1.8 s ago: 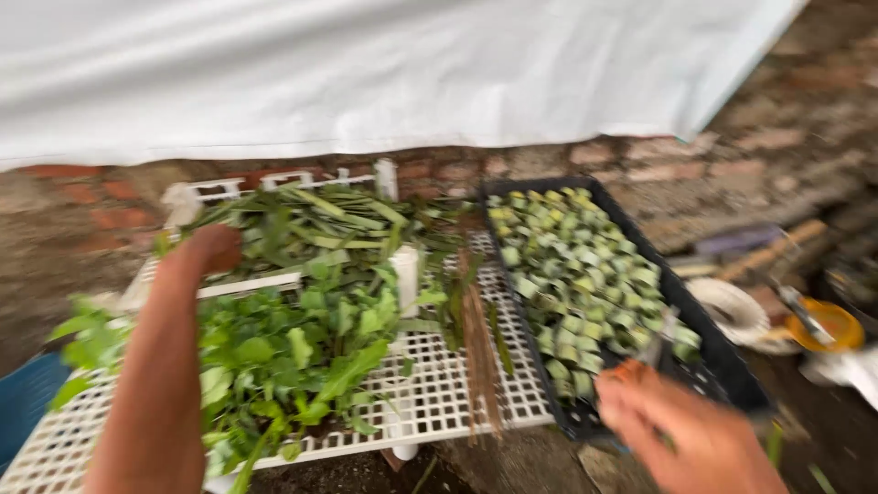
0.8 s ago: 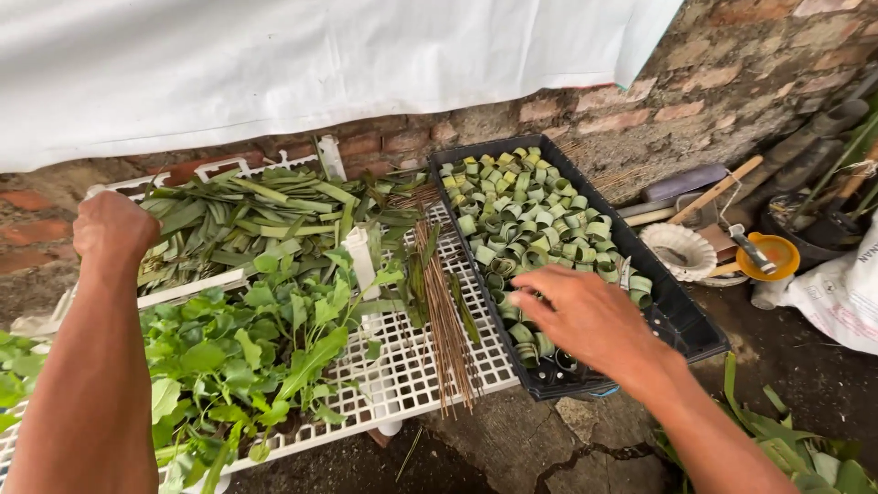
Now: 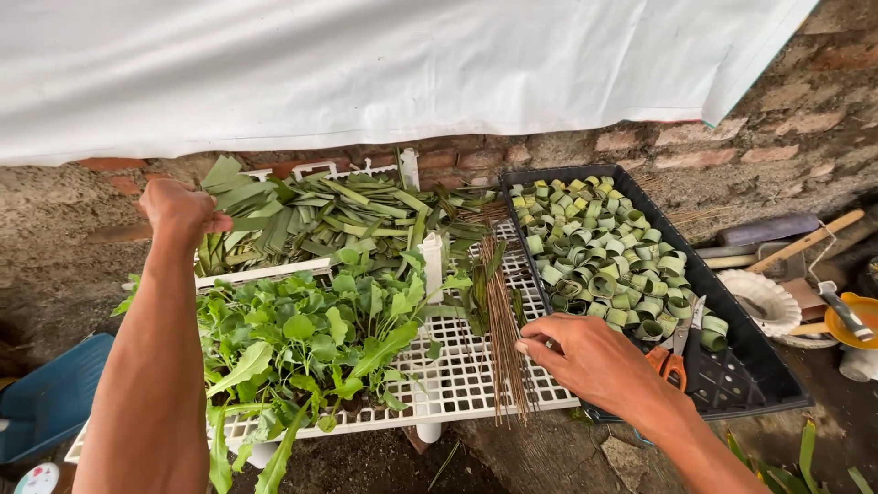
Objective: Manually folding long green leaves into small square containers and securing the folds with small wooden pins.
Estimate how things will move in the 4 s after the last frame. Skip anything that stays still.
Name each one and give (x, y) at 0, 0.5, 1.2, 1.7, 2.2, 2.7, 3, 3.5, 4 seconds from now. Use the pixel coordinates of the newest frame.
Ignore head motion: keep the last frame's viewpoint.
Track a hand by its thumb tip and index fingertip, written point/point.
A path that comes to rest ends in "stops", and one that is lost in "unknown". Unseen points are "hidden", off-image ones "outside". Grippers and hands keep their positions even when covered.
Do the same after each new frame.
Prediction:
bunch of green leaf strips: (219, 189) (207, 178) (291, 157) (456, 258) (425, 371) (359, 352) (368, 357) (383, 362) (379, 360)
left hand: (209, 203)/(196, 201) (195, 189)/(182, 190) (270, 187)/(278, 185) (445, 333)/(442, 340) (433, 307)/(463, 314) (353, 296)/(392, 308) (388, 318)/(408, 317) (411, 332)/(431, 332) (409, 330)/(430, 329)
right hand: (520, 347)/(517, 338) (434, 300)/(424, 291) (322, 183)/(326, 193) (455, 277)/(481, 261) (468, 407)/(450, 385) (508, 366)/(524, 382) (516, 367)/(531, 379) (517, 366)/(531, 380) (507, 362)/(513, 370)

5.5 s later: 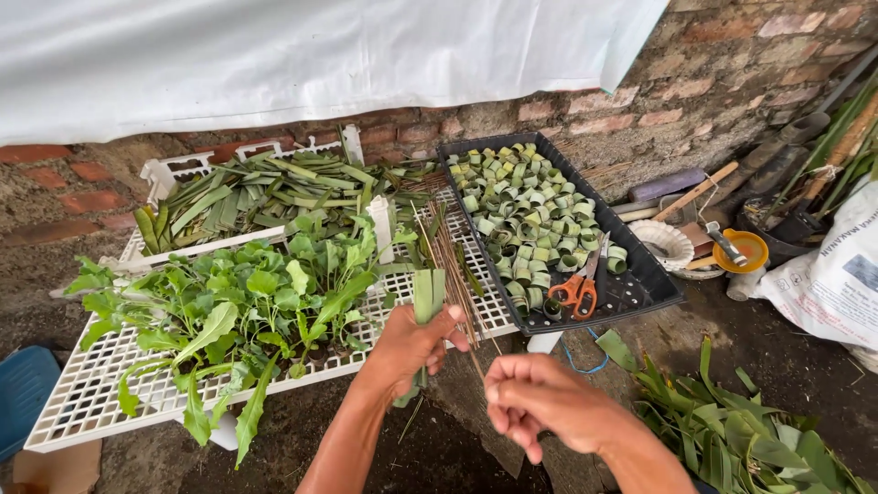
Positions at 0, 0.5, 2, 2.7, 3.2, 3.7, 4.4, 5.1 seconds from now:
bunch of green leaf strips: (425, 313) (451, 295) (506, 296) (486, 310) (458, 302) (481, 297) (503, 300) (504, 310)
thin brown stick: (456, 313) (477, 283) (570, 416) (563, 432) hidden hidden hidden (681, 323)
left hand: (459, 312)/(465, 321) (490, 299)/(494, 309) (519, 282)/(538, 257) (464, 284)/(509, 276) (463, 264)/(469, 291) (496, 274)/(506, 299) (535, 298)/(535, 294) (549, 323)/(550, 326)
right hand: (491, 398)/(498, 409) (509, 403)/(490, 363) (528, 326)/(525, 335) (504, 339)/(503, 344) (508, 412)/(488, 389) (531, 411)/(518, 395) (581, 285)/(572, 258) (572, 301)/(569, 281)

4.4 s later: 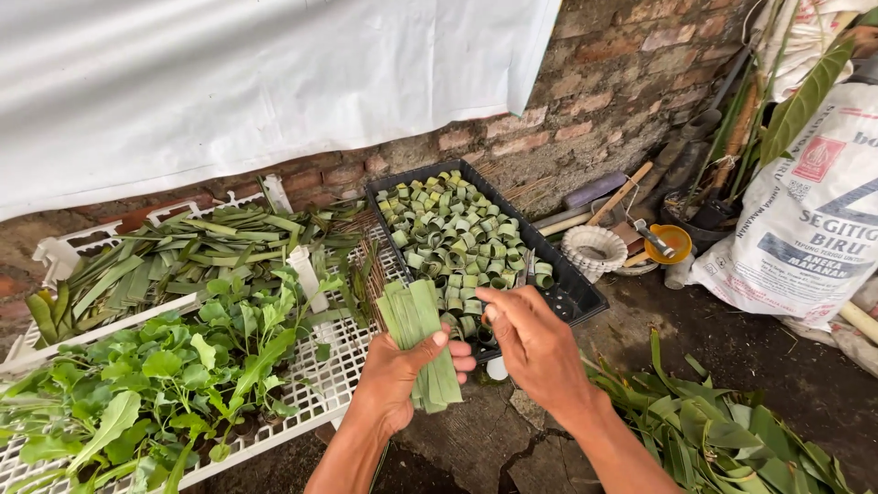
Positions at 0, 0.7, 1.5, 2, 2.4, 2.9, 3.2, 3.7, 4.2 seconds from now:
bunch of green leaf strips: (420, 343) (420, 354) (393, 347) (398, 366) (400, 365) (413, 387) (381, 413) (384, 447) (396, 423)
thin brown stick: hidden (587, 341) hidden hidden hidden hidden (597, 449) (608, 462) (586, 486)
green leaf strip: hidden (461, 367) (445, 351) (450, 371) (448, 378) (449, 393) (430, 426) (433, 453) (442, 419)
left hand: (449, 337)/(453, 331) (466, 361)/(470, 362) (436, 353)/(425, 325) (430, 367)/(455, 368) (450, 383)/(439, 388) (451, 397)/(439, 412) (430, 426)/(425, 425) (430, 456)/(432, 449) (441, 430)/(441, 416)
right hand: (492, 317)/(479, 291) (488, 333)/(479, 315) (474, 376)/(466, 355) (466, 373)/(459, 355) (465, 382)/(456, 359) (466, 404)/(453, 382) (494, 426)/(468, 387) (496, 430)/(477, 415) (471, 454)/(453, 426)

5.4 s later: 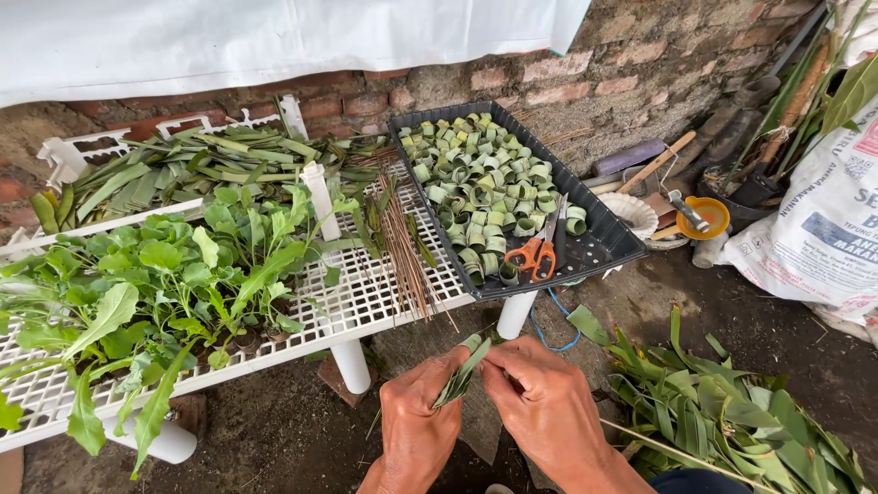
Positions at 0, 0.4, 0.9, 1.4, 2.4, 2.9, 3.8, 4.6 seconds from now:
bunch of green leaf strips: (457, 377) (410, 354) (422, 362) (423, 360) (349, 342) (429, 381) (397, 354) (402, 358)
thin brown stick: (617, 428) (623, 400) (612, 358) (614, 361) (549, 310) (611, 426) (603, 390) (594, 356)
green leaf strip: (475, 343) (468, 353) (478, 368) (478, 371) (407, 324) (454, 342) (450, 340) (461, 358)
left hand: (456, 376)/(467, 350) (464, 367)/(467, 353) (467, 379)/(471, 366) (465, 378)/(474, 373) (402, 341)/(409, 326) (446, 373)/(454, 373) (442, 356)/(447, 342) (452, 369)/(454, 359)
right hand: (487, 368)/(480, 356) (487, 377)/(480, 360) (506, 378)/(484, 368) (506, 381)/(485, 363) (509, 359)/(493, 376) (477, 365)/(474, 363) (474, 363)/(462, 350) (486, 369)/(466, 351)

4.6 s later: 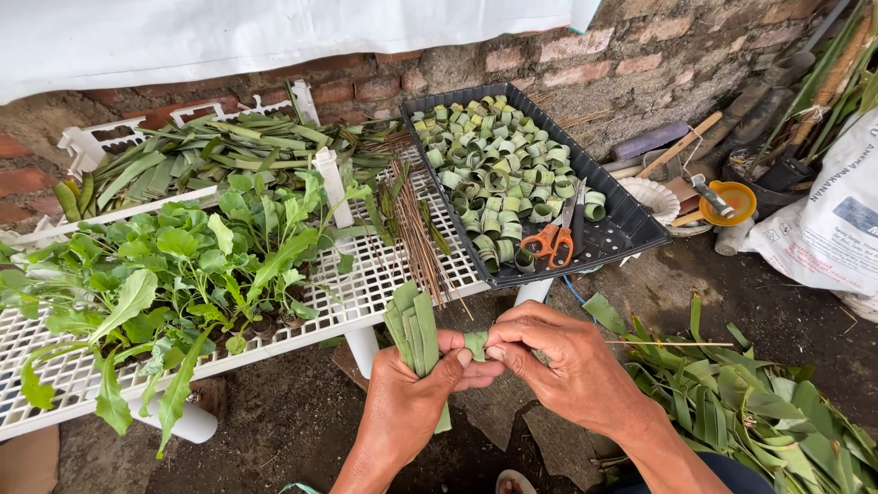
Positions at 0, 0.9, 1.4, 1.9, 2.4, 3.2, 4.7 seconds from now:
bunch of green leaf strips: (417, 343) (464, 356) (410, 334) (447, 330) (501, 325) (498, 186) (431, 275)
thin brown stick: (615, 343) (619, 390) (633, 397) (647, 405) (659, 419) hidden (627, 339)
green leaf strip: (476, 344) (477, 326) (470, 334) (492, 316) (517, 298) hidden (467, 287)
left hand: (467, 355)/(469, 345) (471, 355)/(475, 351) (470, 347)/(470, 334) (490, 334)/(493, 325) (511, 317)/(516, 303) (526, 224)/(510, 196) (478, 286)/(478, 292)
right hand: (502, 355)/(482, 338) (486, 343)/(484, 332) (496, 352)/(486, 342) (513, 333)/(506, 330) (530, 314)/(521, 318) (692, 230)/(676, 220) (503, 279)/(503, 246)

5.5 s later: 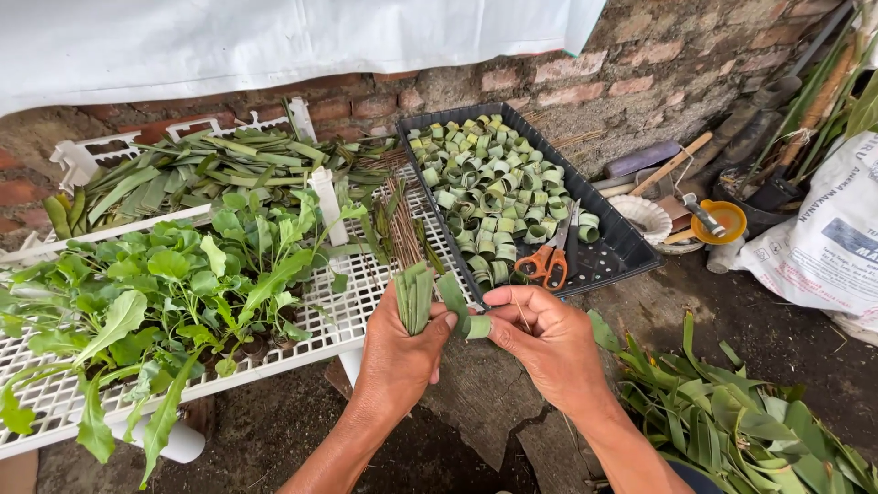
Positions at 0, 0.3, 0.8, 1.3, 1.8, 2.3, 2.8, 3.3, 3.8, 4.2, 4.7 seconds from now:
bunch of green leaf strips: (414, 305) (433, 321) (422, 312) (405, 308) (411, 319) (425, 327) (418, 325) (437, 341) (435, 339) (400, 317) (408, 317)
thin brown stick: (565, 419) hidden hidden hidden (630, 414) (619, 406) (638, 433) (612, 419) (604, 417) (621, 339) (602, 320)
green leaf strip: (464, 310) (469, 327) (475, 329) (460, 320) (460, 310) (463, 309) (462, 312) (457, 306) (457, 304) (461, 319) (465, 326)
left hand: (455, 315)/(438, 274) (457, 330)/(470, 307) (479, 331)/(464, 344) (456, 315)/(453, 319) (456, 318)/(462, 319) (459, 324)/(460, 315) (458, 323)/(459, 314) (456, 331)/(458, 314) (448, 331)/(454, 311) (451, 329)/(459, 315) (452, 331)/(460, 326)
right hand: (488, 326)/(485, 301) (486, 334)/(480, 313) (490, 331)/(487, 314) (492, 336)/(471, 297) (483, 345)/(468, 315) (483, 346)/(473, 317) (488, 343)/(475, 312) (477, 342)/(467, 315) (472, 331)/(465, 314) (487, 334)/(473, 315) (492, 335)/(474, 319)

